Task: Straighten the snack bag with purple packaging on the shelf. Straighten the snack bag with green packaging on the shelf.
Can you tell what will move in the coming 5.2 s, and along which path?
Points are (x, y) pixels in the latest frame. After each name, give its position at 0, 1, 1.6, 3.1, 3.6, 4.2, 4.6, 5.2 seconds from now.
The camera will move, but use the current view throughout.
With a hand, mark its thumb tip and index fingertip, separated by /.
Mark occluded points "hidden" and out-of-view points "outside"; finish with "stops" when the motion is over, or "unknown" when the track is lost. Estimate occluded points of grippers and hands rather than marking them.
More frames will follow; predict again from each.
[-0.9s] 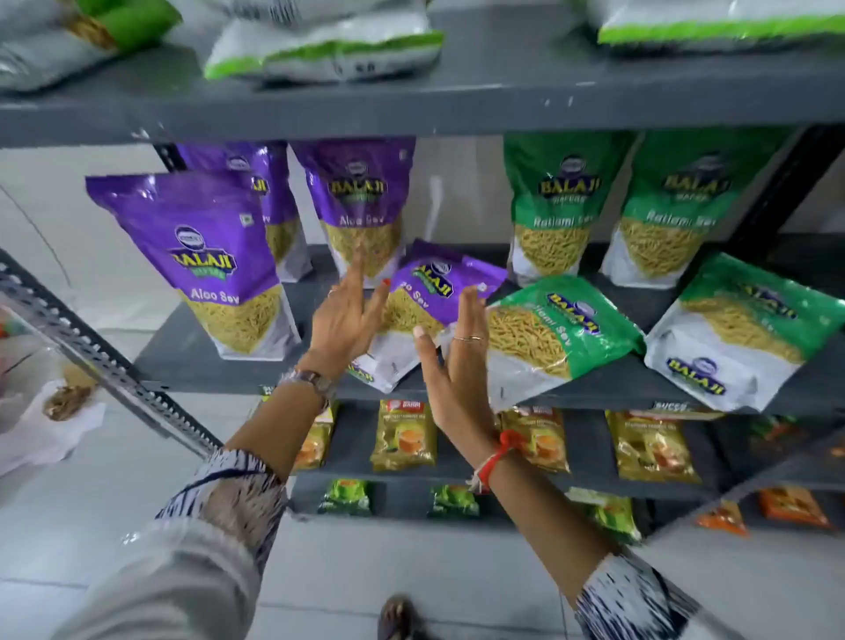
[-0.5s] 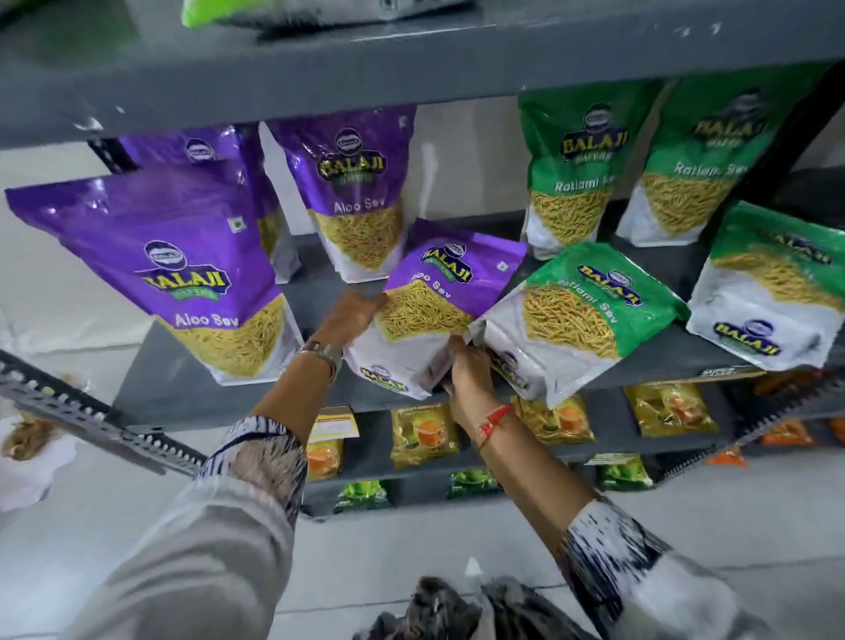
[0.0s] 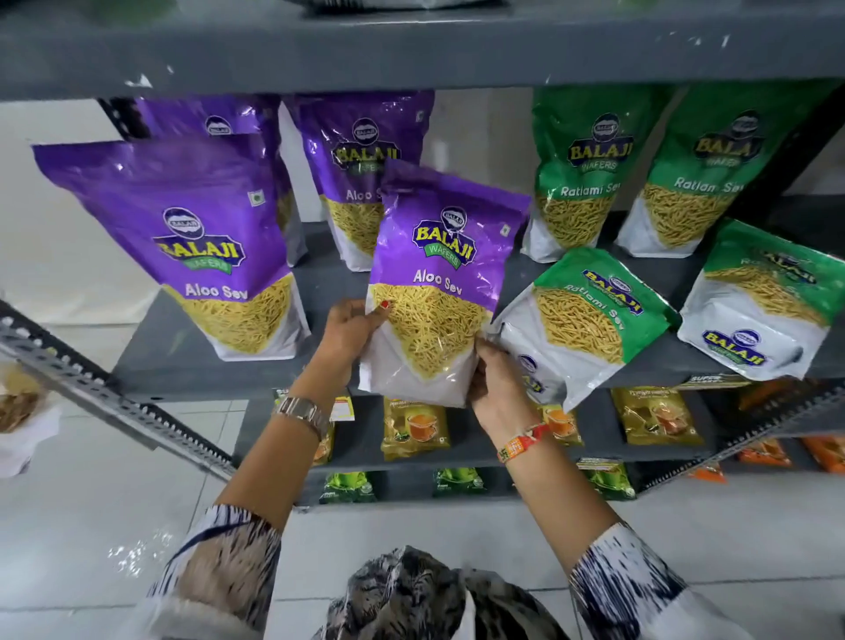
purple Aloo Sev snack bag: (437, 281) (399, 269) (380, 261) (387, 270) stops
green Ratlami Sev snack bag: (581, 321) (581, 321) (581, 321) (641, 274) (606, 248) (613, 244) stops
green Ratlami Sev snack bag: (766, 298) (766, 298) (766, 298) (766, 298) (766, 298) (766, 298) (732, 303) (785, 292)
left hand: (390, 310)/(389, 317) (351, 328)/(349, 307) (336, 326)/(306, 288) (591, 392)/(581, 343) (579, 328)/(544, 287) (676, 329)/(649, 306) (755, 263)/(730, 278) (798, 363)/(764, 331)
right hand: (466, 337)/(461, 331) (448, 313)/(443, 288) (430, 301)/(436, 282) (672, 398)/(659, 337) (618, 325)/(630, 280) (759, 307)/(786, 280) (800, 308)/(774, 337) outside

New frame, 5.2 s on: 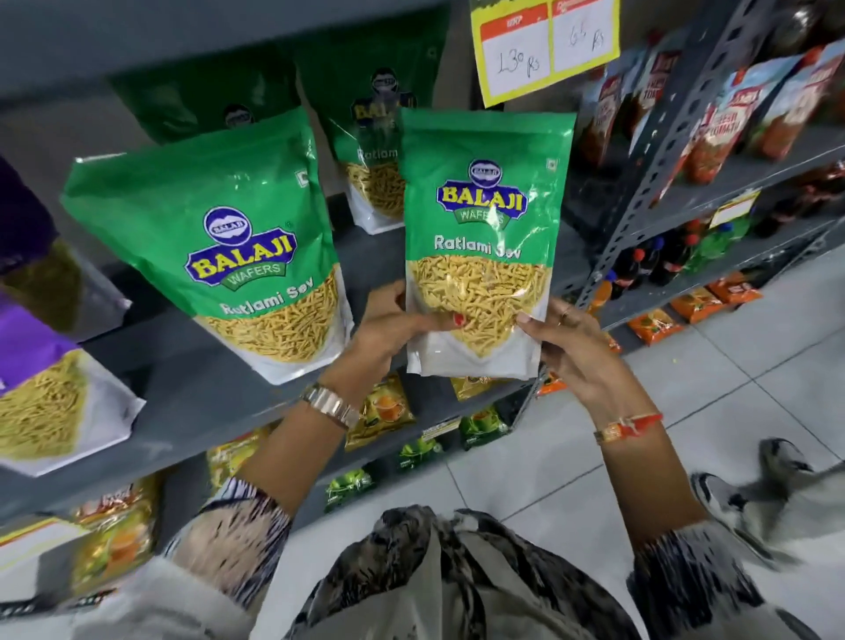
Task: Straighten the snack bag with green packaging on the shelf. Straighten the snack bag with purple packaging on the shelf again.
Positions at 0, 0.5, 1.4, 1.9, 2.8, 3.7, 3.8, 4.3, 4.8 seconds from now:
purple Aloo Sev snack bag: (40, 389) (40, 389) (40, 389) (40, 389) (40, 389) (40, 389) (40, 389) outside outside
green Ratlami Sev snack bag: (238, 257) (238, 257) (238, 257) (238, 257) (261, 261) (300, 246) stops
green Ratlami Sev snack bag: (482, 240) (450, 214) (416, 208) (427, 201) (436, 234) stops
left hand: (460, 325)/(444, 296) (438, 314)/(378, 267) (434, 297)/(394, 273) (438, 293)/(397, 271) (258, 332)/(222, 317) outside outside outside outside
right hand: (518, 325)/(513, 304) (487, 306)/(487, 265) (458, 283)/(460, 236) (462, 276)/(467, 230) (320, 353)/(352, 300) (77, 441)/(136, 368) (61, 446)/(123, 375) (47, 426)/(95, 367) (24, 452)/(71, 403)

